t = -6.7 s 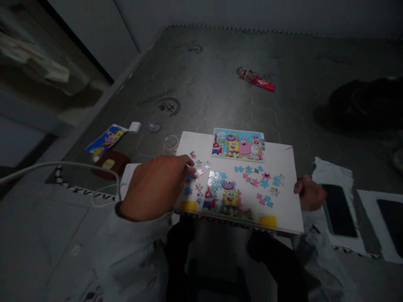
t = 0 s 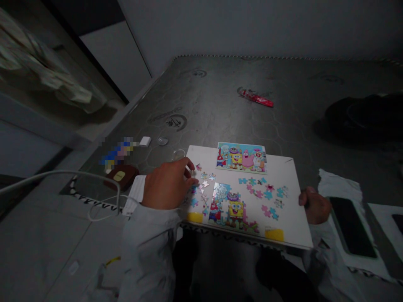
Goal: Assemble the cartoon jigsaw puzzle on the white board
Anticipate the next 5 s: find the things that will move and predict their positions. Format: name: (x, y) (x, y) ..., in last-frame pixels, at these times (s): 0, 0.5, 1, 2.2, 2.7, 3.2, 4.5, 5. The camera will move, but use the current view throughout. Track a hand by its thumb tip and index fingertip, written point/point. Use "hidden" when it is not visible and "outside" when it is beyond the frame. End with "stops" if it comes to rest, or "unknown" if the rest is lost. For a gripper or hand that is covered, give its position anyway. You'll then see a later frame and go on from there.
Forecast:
pink puzzle piece with dark red mouth: (270, 188) (270, 188) (270, 188) (270, 188) (270, 188) (269, 187) (260, 195) (247, 206)
left hand: (194, 181)/(192, 172) (195, 182)/(193, 173) (190, 173)/(196, 168) (184, 167)/(191, 155) (204, 174)/(207, 171) (215, 189)/(217, 185) (238, 205)/(236, 200) (237, 204)/(233, 199)
right hand: (306, 188)/(302, 205) (308, 189)/(301, 205) (308, 189)/(301, 204) (307, 189)/(302, 205) (307, 188)/(299, 205) (273, 194)/(271, 186) (264, 196)/(266, 195) (252, 204)/(250, 204)

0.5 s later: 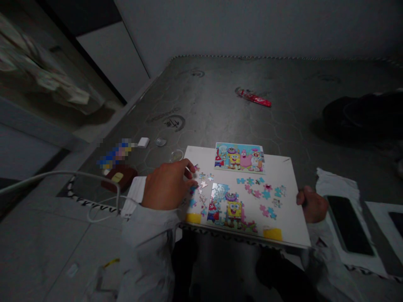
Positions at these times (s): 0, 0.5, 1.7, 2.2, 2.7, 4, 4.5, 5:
pink puzzle piece with dark red mouth: (268, 187) (268, 187) (268, 187) (268, 187) (267, 187) (258, 195) (246, 206) (246, 208)
left hand: (193, 183)/(192, 174) (188, 174)/(194, 168) (182, 167)/(188, 156) (202, 174)/(205, 172) (213, 190)/(215, 186) (237, 206)/(234, 200) (235, 204)/(232, 199) (236, 205)/(232, 199)
right hand: (305, 188)/(299, 204) (305, 188)/(299, 204) (304, 188)/(300, 204) (304, 187)/(296, 204) (271, 194)/(269, 186) (262, 196)/(264, 195) (250, 204)/(248, 204) (259, 197)/(256, 198)

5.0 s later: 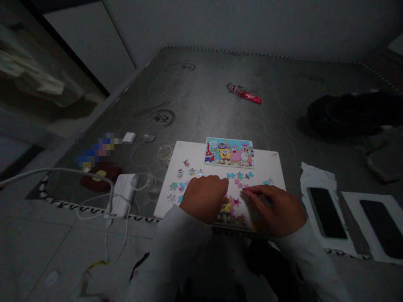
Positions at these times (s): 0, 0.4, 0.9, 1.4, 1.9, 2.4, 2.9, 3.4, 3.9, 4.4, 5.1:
pink puzzle piece: (253, 203) (253, 203) (253, 203) (253, 203) (253, 204) (252, 203) (252, 204) (250, 202) (247, 204) (246, 206) (240, 210)
left hand: (226, 199)/(222, 193) (226, 201)/(223, 195) (236, 186)/(229, 183) (237, 183)/(231, 183) (222, 196)/(217, 191) (221, 207)/(216, 200) (222, 205)/(218, 197) (225, 206)/(221, 199) (229, 205)/(224, 200) stops
right hand: (248, 191)/(246, 192) (276, 194)/(273, 191) (277, 197)/(274, 197) (276, 201)/(272, 199) (255, 205)/(251, 198) (256, 204)/(252, 203) (253, 204)/(250, 202) (255, 201)/(250, 198) (252, 206)/(251, 203) (248, 206)/(246, 203) (243, 207)/(242, 205)

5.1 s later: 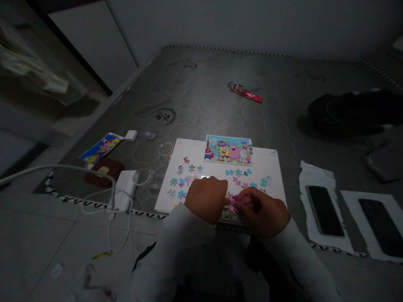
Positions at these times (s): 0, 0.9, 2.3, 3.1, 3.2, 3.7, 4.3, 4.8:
right hand: (240, 203)/(239, 201) (240, 204)/(241, 207) (235, 206)/(242, 205) (234, 208)/(239, 207) (235, 208)/(239, 207) (237, 207)/(238, 208) stops

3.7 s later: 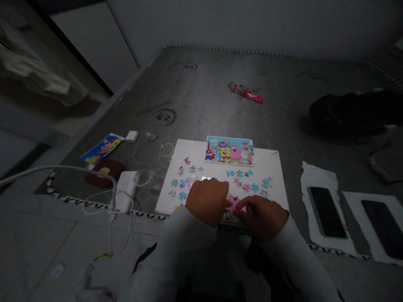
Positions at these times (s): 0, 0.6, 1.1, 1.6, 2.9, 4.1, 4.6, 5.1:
pink puzzle piece: (246, 187) (246, 187) (246, 187) (246, 187) (246, 187) (246, 194) (240, 193) (238, 197)
left hand: (228, 202)/(221, 198) (228, 202)/(221, 198) (228, 202)/(222, 198) (229, 202)/(222, 198) (224, 200)/(219, 195) (213, 180)/(216, 181) (216, 184)/(218, 183) (218, 184)/(220, 183)
right hand: (238, 208)/(239, 210) (240, 207)/(240, 210) (239, 207)/(240, 198) (238, 207)/(241, 199) (262, 198)/(269, 195) (245, 194)/(249, 194) (246, 194)/(238, 192) (243, 196)/(244, 196)

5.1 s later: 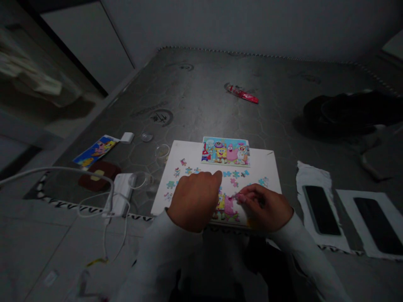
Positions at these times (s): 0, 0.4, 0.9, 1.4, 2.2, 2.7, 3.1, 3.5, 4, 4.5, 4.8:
left hand: (214, 185)/(216, 184) (213, 186)/(215, 185) (214, 186)/(216, 186) (218, 188)/(217, 187) (228, 207)/(221, 198) (228, 207)/(221, 198) (228, 207)/(222, 198) (228, 205)/(220, 196) (213, 196)/(208, 191) (202, 194)/(198, 190) (173, 168)/(175, 169)
right hand: (240, 197)/(240, 196) (241, 197)/(243, 197) (240, 203)/(237, 203) (241, 203)/(234, 204) (240, 196)/(236, 195) (245, 192)/(240, 192) (238, 189)/(240, 183) (237, 188)/(239, 183) (237, 189)/(238, 186) (239, 190)/(240, 189) (242, 188)/(242, 186)

